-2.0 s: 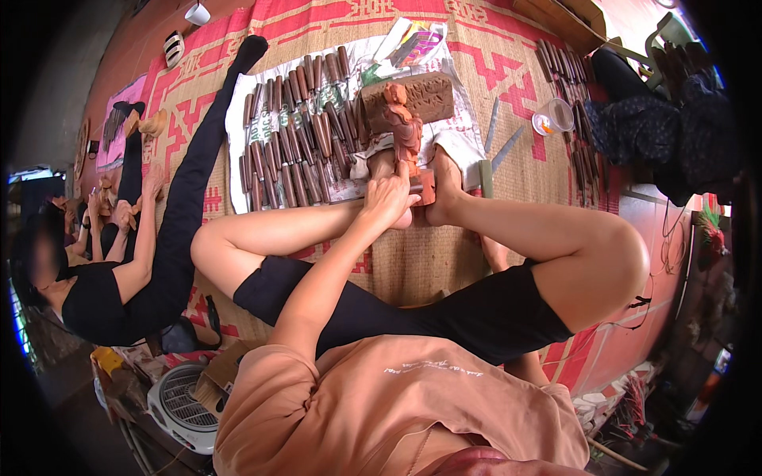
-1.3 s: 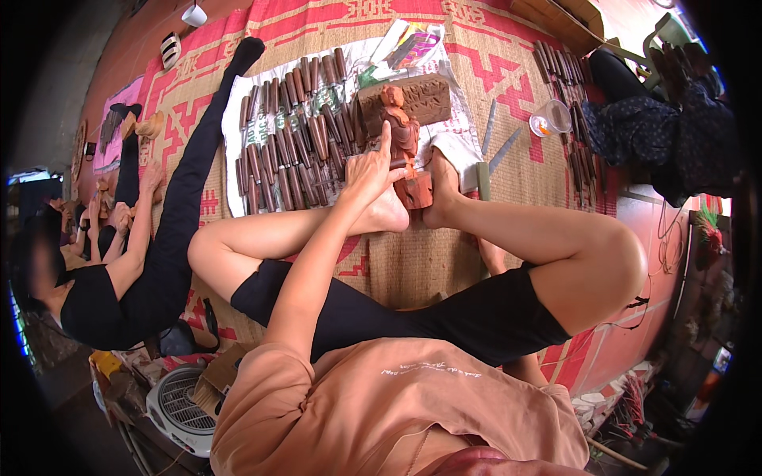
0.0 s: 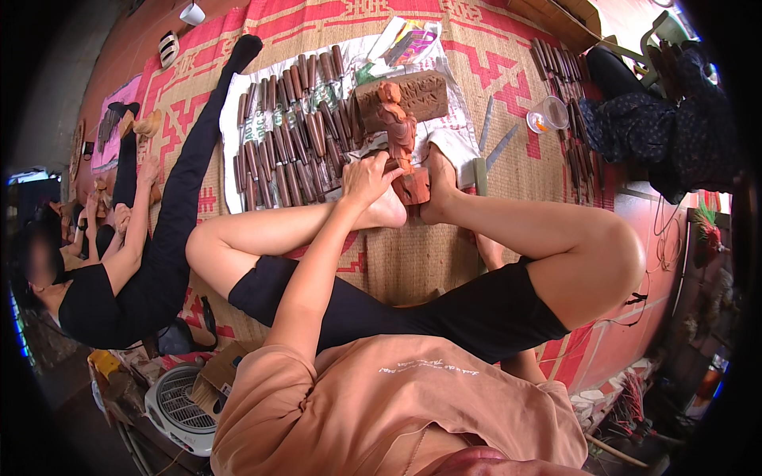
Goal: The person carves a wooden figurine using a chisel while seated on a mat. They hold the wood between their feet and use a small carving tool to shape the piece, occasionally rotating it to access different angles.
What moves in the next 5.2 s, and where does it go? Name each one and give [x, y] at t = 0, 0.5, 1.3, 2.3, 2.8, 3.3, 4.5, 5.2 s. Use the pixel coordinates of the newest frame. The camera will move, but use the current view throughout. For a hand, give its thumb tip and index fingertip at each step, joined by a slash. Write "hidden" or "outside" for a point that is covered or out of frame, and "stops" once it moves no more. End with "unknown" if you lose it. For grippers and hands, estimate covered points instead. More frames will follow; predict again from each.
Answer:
chisel with dark wooden handle: hidden hidden hidden hidden [301, 149] [304, 146] [453, 173] [405, 175]
green mallet stick: [482, 184] [482, 184] [482, 184] [482, 184] [472, 187] [485, 253] hidden hidden
left hand: [402, 171]/[384, 161] [401, 171]/[384, 160] [397, 171]/[381, 160] [299, 144]/[290, 140] [319, 163]/[319, 164] [327, 157]/[322, 160] [364, 152]/[359, 147] [395, 136]/[388, 122]
right hand: [433, 147]/[412, 164] [434, 147]/[411, 167] [433, 152]/[417, 168] [438, 144]/[408, 163] [430, 145]/[398, 165] [437, 144]/[408, 165] [424, 161]/[429, 154] [393, 172]/[396, 145]

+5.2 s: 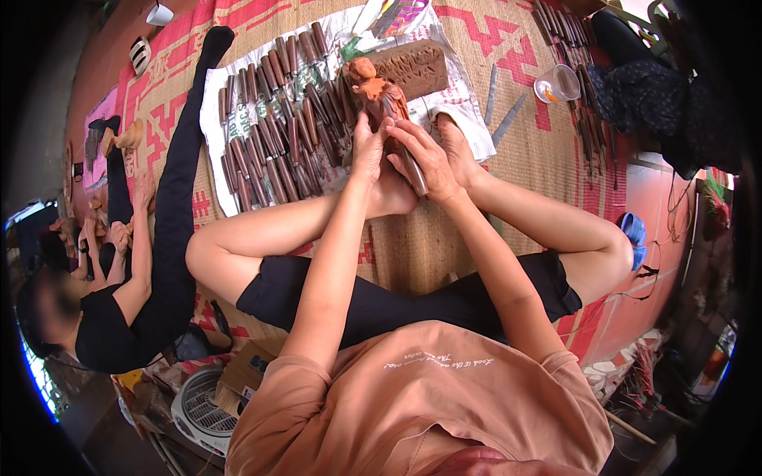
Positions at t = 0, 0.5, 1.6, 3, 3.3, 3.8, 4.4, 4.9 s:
reddish carved wooden figurine: [388, 117] [386, 118] [410, 238] [421, 223] [410, 228] [409, 222] [409, 220] [417, 231]
chisel with dark wooden handle: [406, 161] [424, 166] [446, 285] [380, 69] [326, 113] stops
chisel with dark wooden handle: hidden hidden hidden hidden [315, 109] [315, 109] [324, 105] [469, 274]
left hand: [392, 118]/[382, 101] [393, 117]/[379, 99] [422, 239]/[401, 196] [398, 210]/[412, 190] [394, 218]/[399, 189] [396, 207]/[399, 185] [391, 201]/[401, 186] [409, 218]/[421, 196]
right hand: [393, 158]/[393, 129] [406, 152]/[405, 137] [428, 276]/[429, 261] [370, 91]/[385, 97] [332, 132]/[344, 126] [356, 129]/[363, 126] [338, 121]/[343, 123] [437, 230]/[436, 223]

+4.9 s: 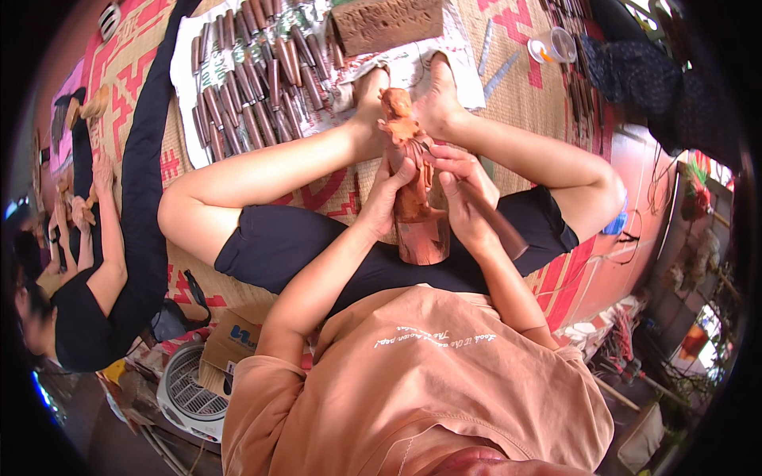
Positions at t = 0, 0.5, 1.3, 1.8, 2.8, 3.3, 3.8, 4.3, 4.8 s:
chisel with dark wooden handle: [486, 214] [446, 217] [451, 222] [449, 222] [448, 216] [451, 222] [454, 218] stops
left hand: [409, 158]/[415, 140] [418, 172]/[412, 150] [414, 167]/[413, 148] [418, 167]/[408, 137] [418, 167]/[404, 135] [418, 167]/[404, 137] stops
right hand: [440, 171]/[440, 164] [424, 204]/[429, 172] [422, 235]/[427, 208] [435, 230]/[431, 215] [435, 228]/[430, 217] [440, 232]/[432, 223] stops

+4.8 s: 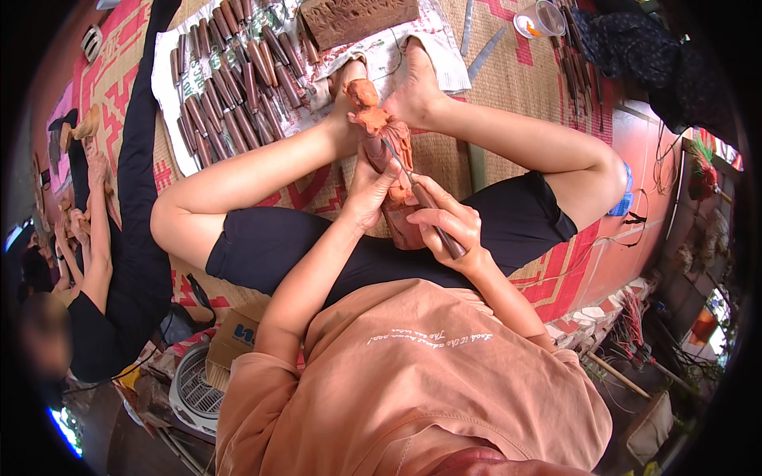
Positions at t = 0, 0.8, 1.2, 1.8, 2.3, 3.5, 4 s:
chisel with dark wooden handle: [433, 213] [430, 213] [434, 213] [434, 214] [434, 213] [435, 211] [467, 195]
right hand: [424, 220]/[417, 214] [423, 219]/[416, 216] [427, 222]/[420, 219] [428, 222]/[422, 220] [429, 222]/[423, 221] [425, 216]/[423, 218] [448, 189]/[451, 173]

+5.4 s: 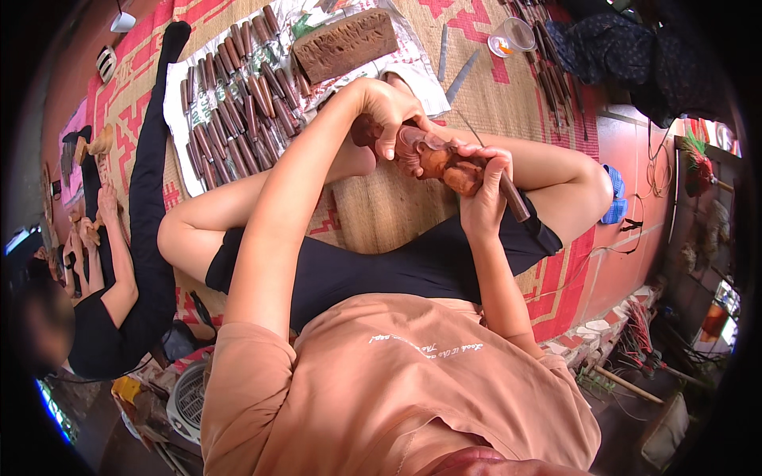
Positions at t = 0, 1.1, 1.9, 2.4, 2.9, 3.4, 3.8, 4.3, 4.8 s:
reddish carved wooden figurine: [419, 152] [395, 156] [386, 147] [378, 145] stops
chisel with dark wooden handle: [504, 181] [456, 191] [436, 200] [412, 184] [411, 188] stops
left hand: [379, 160]/[425, 142] [371, 154]/[407, 132] [473, 245]/[481, 232] [469, 259]/[449, 240] [467, 258]/[449, 245] [463, 258]/[446, 248] [462, 260]/[447, 249] [457, 255]/[445, 246] [454, 257]/[438, 246]
right hand: [508, 162]/[480, 153] [442, 169]/[436, 158] [412, 204]/[417, 191] [398, 170]/[406, 170] [401, 175]/[405, 175] stops

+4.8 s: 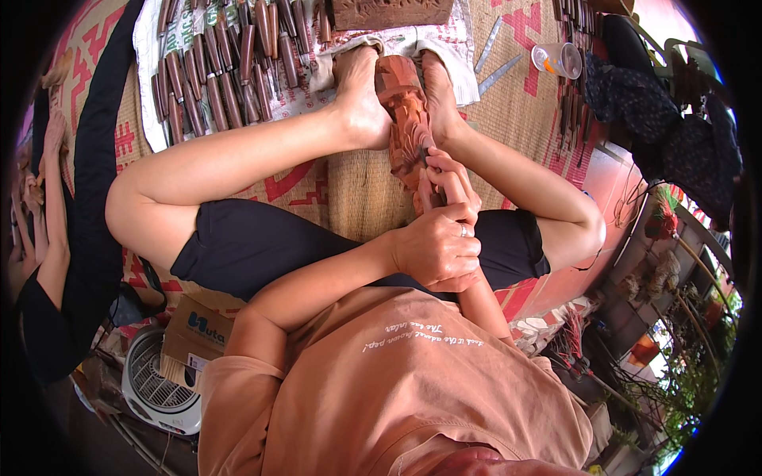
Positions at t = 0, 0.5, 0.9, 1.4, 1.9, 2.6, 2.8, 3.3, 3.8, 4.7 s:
chisel with dark wooden handle: [437, 195] [438, 195] [435, 195] [438, 189] [435, 191] [442, 181] [436, 187] [433, 187] [438, 182] [431, 185]
right hand: [423, 174]/[431, 174] [426, 171]/[434, 175] [424, 173]/[433, 178] [426, 170]/[435, 171] [423, 174]/[431, 173] [433, 162]/[441, 160] [425, 167]/[434, 168] [423, 168]/[432, 170] [430, 162]/[438, 162] [422, 171]/[430, 171]

